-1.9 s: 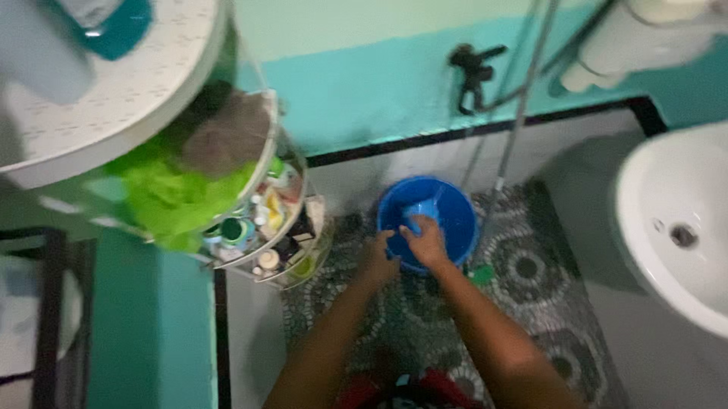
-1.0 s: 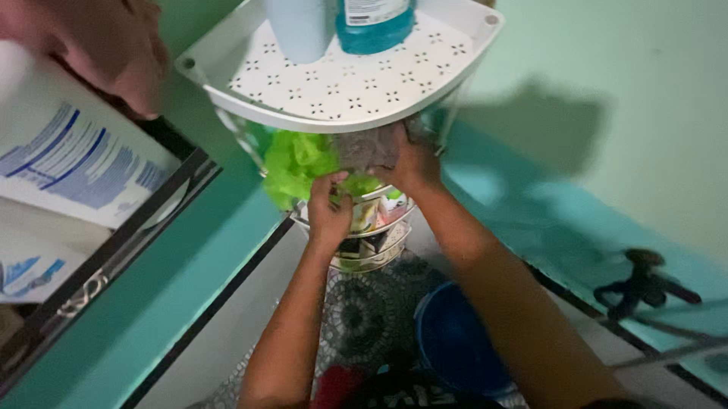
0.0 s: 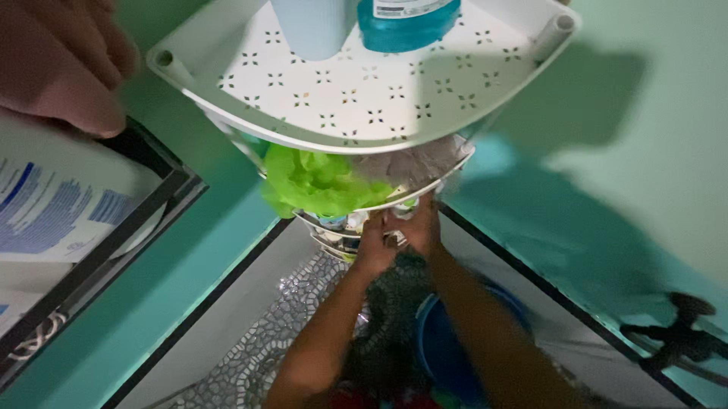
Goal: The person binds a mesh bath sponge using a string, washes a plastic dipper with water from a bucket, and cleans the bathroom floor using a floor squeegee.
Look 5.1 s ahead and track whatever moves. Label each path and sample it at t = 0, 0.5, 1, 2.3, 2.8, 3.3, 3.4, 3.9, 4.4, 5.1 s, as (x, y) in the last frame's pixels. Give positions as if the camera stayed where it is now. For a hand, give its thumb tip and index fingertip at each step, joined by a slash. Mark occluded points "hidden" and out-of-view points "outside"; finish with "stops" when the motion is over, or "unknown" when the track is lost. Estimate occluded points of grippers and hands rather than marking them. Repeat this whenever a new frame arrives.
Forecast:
brown mesh bath sponge: (412, 162) (412, 162) (412, 162) (412, 162) (412, 162) (412, 162) (412, 162) (412, 162) (412, 162) (380, 160)
left hand: (392, 236)/(393, 215) (384, 228)/(372, 203) (372, 225)/(370, 219) (362, 214)/(362, 204) (359, 217)/(359, 206) (359, 207)/(350, 195) (342, 190)/(334, 186) (336, 207)/(333, 192) (347, 214)/(344, 206) (365, 241)/(359, 215)
right hand: (384, 218)/(416, 184) (419, 196)/(427, 187) (402, 219)/(411, 200) (392, 213)/(391, 206) (411, 209)/(421, 198) (411, 206)/(411, 202) (401, 215)/(403, 208) (380, 227)/(385, 216) (378, 226)/(380, 224) (380, 183)/(396, 125)

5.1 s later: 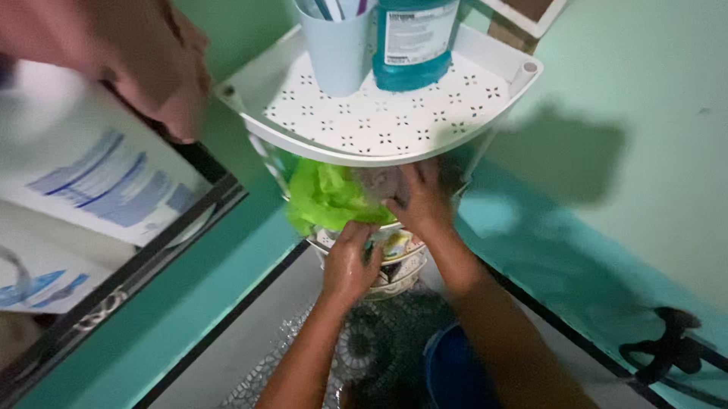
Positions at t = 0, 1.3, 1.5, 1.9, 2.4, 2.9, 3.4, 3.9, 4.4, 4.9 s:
green mesh bath sponge: (326, 198) (326, 198) (326, 198) (326, 198) (338, 203) (302, 255) (191, 374) outside outside (246, 368)
brown mesh bath sponge: (389, 182) (420, 181) (412, 181) (400, 181) (413, 181) (404, 171) stops
left hand: (377, 248)/(372, 225) (392, 164)/(369, 141) (397, 179)/(390, 166) (375, 180)/(355, 148) (316, 212)/(311, 189) (259, 276)/(250, 263) outside/(115, 407) outside outside outside
right hand: (389, 202)/(403, 153) (452, 175)/(452, 160) (421, 181)/(436, 148) (412, 179)/(418, 152) (407, 208)/(403, 190) (346, 277)/(346, 230) (284, 316)/(267, 300) (192, 397)/(192, 391) outside/(200, 390) (330, 309)/(311, 294)

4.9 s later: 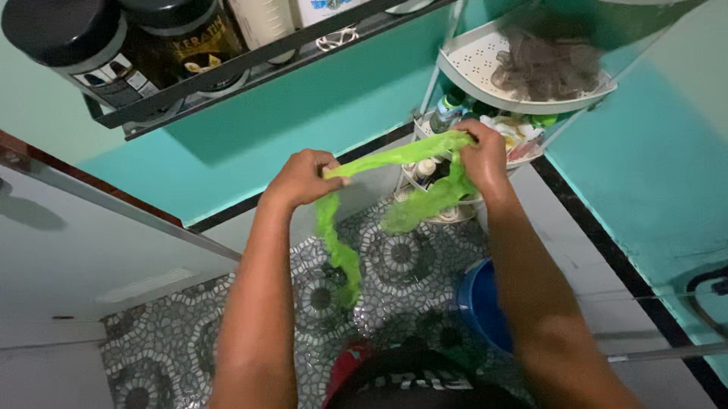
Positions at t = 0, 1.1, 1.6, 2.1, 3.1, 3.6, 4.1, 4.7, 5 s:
green mesh bath sponge: (392, 159) (368, 211) (358, 183) (366, 219) (322, 206) (381, 215) (376, 208) (407, 218) (416, 209)
left hand: (348, 191)/(337, 179) (384, 152)/(400, 114) (371, 121)/(376, 84) (338, 174)/(349, 149) (221, 231)/(214, 209) (366, 189)/(380, 154) (325, 182)/(334, 162) (415, 202)/(392, 136) (438, 195)/(414, 148)
right hand: (463, 144)/(453, 126) (355, 207)/(372, 139) (361, 212)/(363, 183) (383, 157)/(387, 152) (387, 177)/(391, 135) (384, 184)/(372, 129) (408, 187)/(396, 167) (404, 188)/(390, 152) (404, 169)/(397, 132)

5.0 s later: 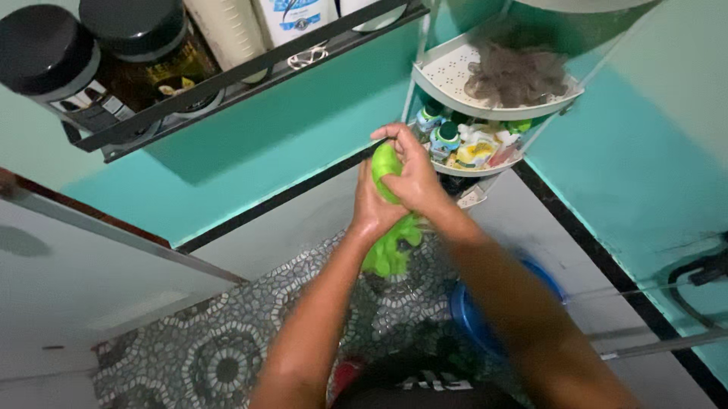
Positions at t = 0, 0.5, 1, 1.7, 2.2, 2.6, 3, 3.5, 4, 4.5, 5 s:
green mesh bath sponge: (389, 210) (389, 202) (388, 200) (383, 199) (388, 188) (319, 210) (371, 234) (374, 239) (374, 206) (385, 202) (404, 202)
left hand: (420, 199)/(394, 154) (399, 196)/(386, 167) (356, 199)/(350, 194) (418, 207)/(374, 162) (351, 171)/(344, 165) (362, 188)/(372, 179) (396, 196)/(406, 168) (370, 200)/(373, 169) (382, 188)/(379, 152) (361, 205)/(365, 194) (373, 210)/(401, 197)
right hand: (385, 175)/(376, 139) (403, 169)/(381, 123) (405, 164)/(389, 126) (383, 173)/(369, 137) (463, 169)/(469, 155) (411, 243)/(414, 196) (359, 233)/(418, 153) (374, 226)/(369, 204) (361, 217)/(365, 193) (396, 175)/(408, 153) (410, 173)/(422, 168)

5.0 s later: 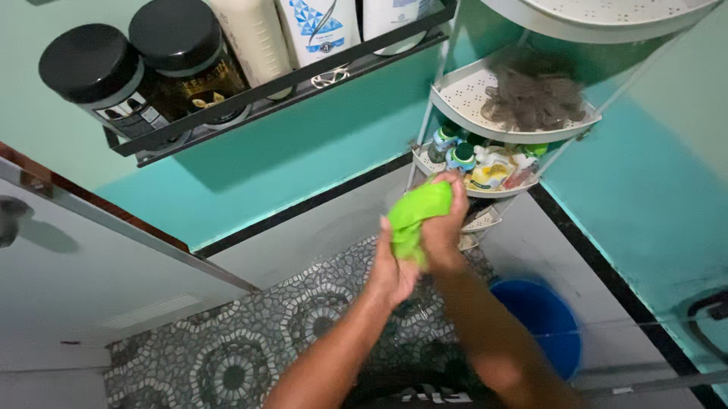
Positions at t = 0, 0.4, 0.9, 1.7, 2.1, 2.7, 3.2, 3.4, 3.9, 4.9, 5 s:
green mesh bath sponge: (416, 216) (387, 222) (400, 228) (370, 226) (376, 222) (335, 203) (318, 199) (319, 196) (330, 172) (346, 183) (346, 185)
white string: (330, 77) (330, 77) (330, 77) (330, 77) (330, 77) (330, 77) (323, 79) (341, 75) (352, 90) (419, 149) (421, 169)
left hand: (386, 223)/(414, 211) (349, 193)/(349, 200) (382, 219)/(375, 205) (363, 222)/(367, 202) (372, 228)/(366, 212) (329, 210)/(333, 199) (315, 204)/(318, 192) (315, 204)/(318, 194) (323, 183)/(315, 174) (345, 189)/(338, 185) (345, 192)/(339, 187)
right hand: (423, 188)/(435, 184) (400, 212)/(398, 194) (392, 215)/(407, 179) (391, 229)/(386, 209) (373, 225)/(381, 211) (364, 113)/(368, 100) (343, 69)/(352, 73) (366, 83)/(369, 82) (385, 74)/(387, 73) (444, 125)/(438, 131) (443, 142)/(426, 132)

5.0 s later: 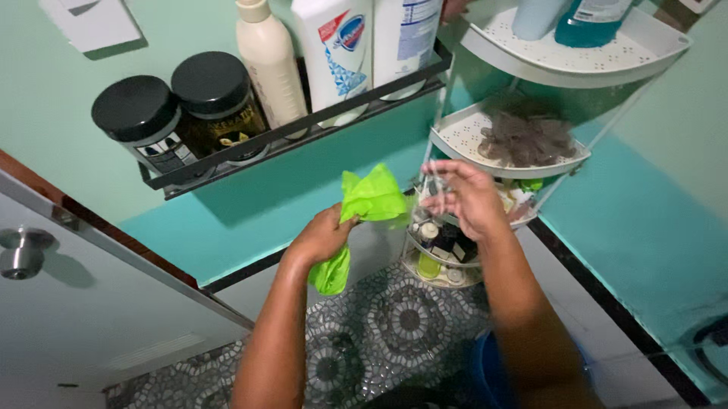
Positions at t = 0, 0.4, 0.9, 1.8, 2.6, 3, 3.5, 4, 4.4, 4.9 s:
green mesh bath sponge: (358, 214) (368, 268) (385, 268) (414, 291) (389, 273) (380, 293) (385, 282) (408, 264) (435, 210) (413, 240)
white string: (428, 195) (385, 253) (398, 265) (411, 246) (408, 251) (391, 258) (401, 241) (404, 230) (388, 233) (365, 227)
left hand: (357, 220)/(351, 215) (388, 254)/(394, 244) (395, 266)/(402, 257) (412, 294)/(422, 289) (397, 266)/(402, 264) (410, 273)/(414, 253) (413, 259)/(407, 258) (387, 238)/(390, 242) (355, 243)/(369, 247) (354, 229)/(364, 233)
right hand: (446, 172)/(431, 165) (397, 269)/(374, 228) (411, 281)/(401, 243) (412, 227)/(415, 204) (405, 297)/(383, 235) (392, 298)/(375, 244) (402, 272)/(397, 235) (425, 241)/(417, 223) (440, 220)/(432, 213) (438, 227)/(433, 213)

